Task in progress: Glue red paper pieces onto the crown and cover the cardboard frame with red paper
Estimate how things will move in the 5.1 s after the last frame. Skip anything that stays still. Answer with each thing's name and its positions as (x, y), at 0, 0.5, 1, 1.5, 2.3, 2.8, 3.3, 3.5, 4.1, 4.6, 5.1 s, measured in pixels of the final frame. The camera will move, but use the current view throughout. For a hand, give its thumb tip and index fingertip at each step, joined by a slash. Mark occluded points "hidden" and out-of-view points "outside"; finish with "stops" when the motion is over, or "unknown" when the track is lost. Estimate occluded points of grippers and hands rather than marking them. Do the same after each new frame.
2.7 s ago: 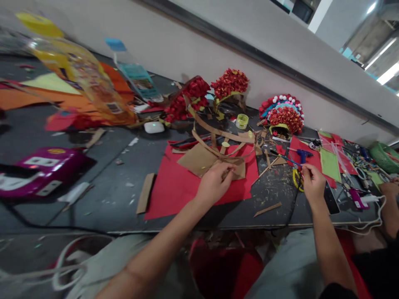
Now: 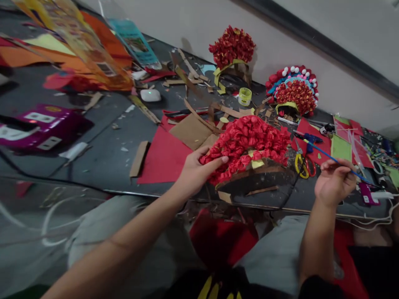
red paper flower crown on cardboard frame: (249, 147) (251, 153) (251, 153) (249, 150) (247, 148) (246, 144) (244, 143) (243, 141) (239, 135) (236, 133) (240, 137)
blue paintbrush: (327, 155) (292, 152) (297, 151) (302, 150) (308, 152) (297, 154) (296, 156) (297, 159) (294, 161) (294, 163) (307, 153)
left hand: (229, 158)/(223, 154) (232, 165)/(225, 159) (231, 164)/(224, 159) (229, 160)/(222, 157) (227, 157)/(220, 153) (225, 155)/(219, 149) (223, 153)/(217, 148) (223, 152)/(215, 147) (217, 149)/(212, 143) (215, 147)/(209, 144) (220, 149)/(211, 147)
right hand: (347, 166)/(335, 162) (308, 160)/(301, 158) (315, 156)/(306, 155) (318, 155)/(310, 154) (323, 158)/(315, 155) (300, 167)/(297, 160) (300, 170)/(297, 162) (300, 171)/(295, 163) (299, 174)/(294, 167) (298, 176)/(294, 169) (325, 157)/(318, 157)

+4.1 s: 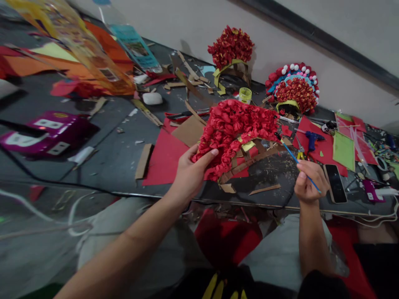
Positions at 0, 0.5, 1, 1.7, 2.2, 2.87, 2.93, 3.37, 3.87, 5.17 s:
blue paintbrush: (295, 159) (295, 162) (309, 151) (314, 153) (294, 165) (292, 158) (291, 157) (292, 160) (307, 154) (283, 148)
left hand: (218, 149)/(213, 144) (216, 147)/(211, 145) (222, 149)/(212, 147) (220, 151)/(210, 148) (220, 152)/(215, 149) (218, 149)/(212, 149) (218, 150)/(213, 148) (220, 155)/(212, 153) (220, 152)/(214, 149) (225, 154)/(218, 155)
right hand: (301, 172)/(296, 166) (299, 174)/(295, 168) (327, 155)/(320, 155) (330, 156)/(325, 155) (299, 182)/(297, 174) (299, 172)/(294, 166) (299, 171)/(294, 165) (296, 169)/(291, 162) (318, 161)/(311, 157) (295, 157)/(290, 154)

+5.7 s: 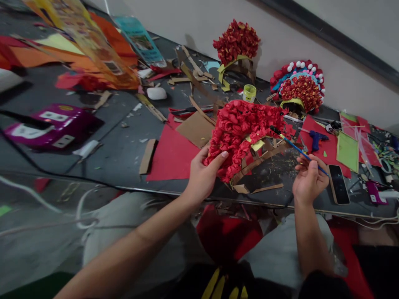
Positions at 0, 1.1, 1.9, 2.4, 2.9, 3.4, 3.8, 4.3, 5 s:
red paper flower crown on cardboard frame: (246, 135) (246, 133) (241, 131) (238, 130) (237, 129) (240, 131) (241, 131) (243, 129) (245, 133)
blue paintbrush: (298, 149) (278, 159) (280, 165) (281, 167) (294, 168) (297, 162) (298, 159) (285, 160) (283, 159)
left hand: (227, 152)/(222, 147) (226, 152)/(222, 145) (225, 152)/(218, 151) (223, 152)/(215, 152) (222, 153)/(210, 153) (223, 155)/(209, 154) (224, 154)/(212, 153) (225, 152)/(217, 150) (228, 156)/(219, 154)
right hand: (311, 160)/(307, 157) (284, 177)/(281, 170) (289, 181)/(284, 176) (291, 184)/(285, 179) (309, 180)/(304, 177) (311, 165)/(306, 165) (316, 168)/(314, 166) (298, 165)/(294, 165) (302, 158)/(296, 160)

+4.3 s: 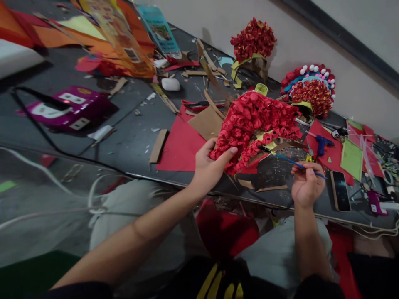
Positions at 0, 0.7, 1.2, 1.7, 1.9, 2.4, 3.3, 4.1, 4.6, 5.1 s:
blue paintbrush: (294, 163) (292, 161) (298, 161) (288, 167) (289, 167) (283, 165) (284, 165) (281, 169) (279, 164) (285, 161)
right hand: (307, 168)/(302, 168) (312, 162)/(304, 163) (321, 164)/(312, 165) (303, 172)/(296, 171) (306, 171)/(298, 171) (302, 170)/(294, 169) (304, 170)/(295, 167) (301, 174)/(294, 172) (297, 162)/(291, 164) (304, 158)/(297, 161)

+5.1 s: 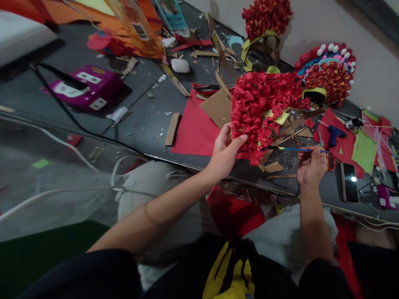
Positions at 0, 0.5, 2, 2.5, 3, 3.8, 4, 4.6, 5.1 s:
red paper flower crown on cardboard frame: (266, 110) (262, 109) (252, 104) (251, 104) (257, 109) (291, 122) stops
blue paintbrush: (298, 149) (282, 177) (373, 125) (373, 124) (394, 130) (350, 116) (330, 114) (318, 110) (330, 114)
left hand: (247, 136)/(242, 127) (246, 131)/(239, 125) (231, 121)/(236, 111) (232, 120)/(234, 111) (236, 123)/(238, 114) (280, 128)/(272, 123) (282, 130)/(278, 126) stops
right hand: (319, 147)/(310, 151) (286, 191)/(282, 186) (389, 116)/(387, 117) (378, 117)/(384, 116) outside/(396, 128) (370, 118)/(359, 119) (344, 114)/(337, 116) (335, 113)/(327, 115) (348, 113)/(342, 115)

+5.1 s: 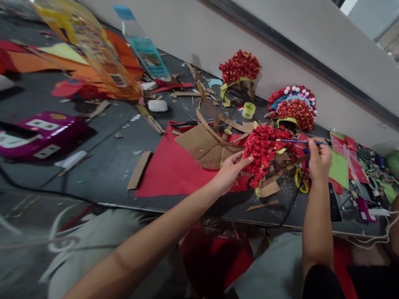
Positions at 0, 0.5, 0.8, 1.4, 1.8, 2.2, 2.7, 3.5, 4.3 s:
red paper flower crown on cardboard frame: (266, 153) (265, 153) (265, 153) (269, 150) (270, 153) (271, 155) (275, 157) stops
blue paintbrush: (298, 141) (314, 143) (299, 145) (269, 164) (270, 180) (292, 186) (294, 155) (296, 152) (299, 155)
left hand: (257, 159)/(254, 154) (254, 158)/(252, 154) (248, 154)/(251, 153) (255, 154)/(260, 145) (256, 154)/(260, 144) (256, 154)/(261, 145) (263, 160)/(266, 155) (265, 163)/(266, 157) (265, 163)/(267, 157)
right hand: (311, 140)/(308, 141) (328, 140)/(323, 143) (302, 148)/(301, 146) (267, 175)/(263, 172) (270, 191)/(265, 188) (290, 192)/(285, 191) (310, 146)/(314, 146) (308, 146)/(314, 145) (319, 146)/(326, 144)

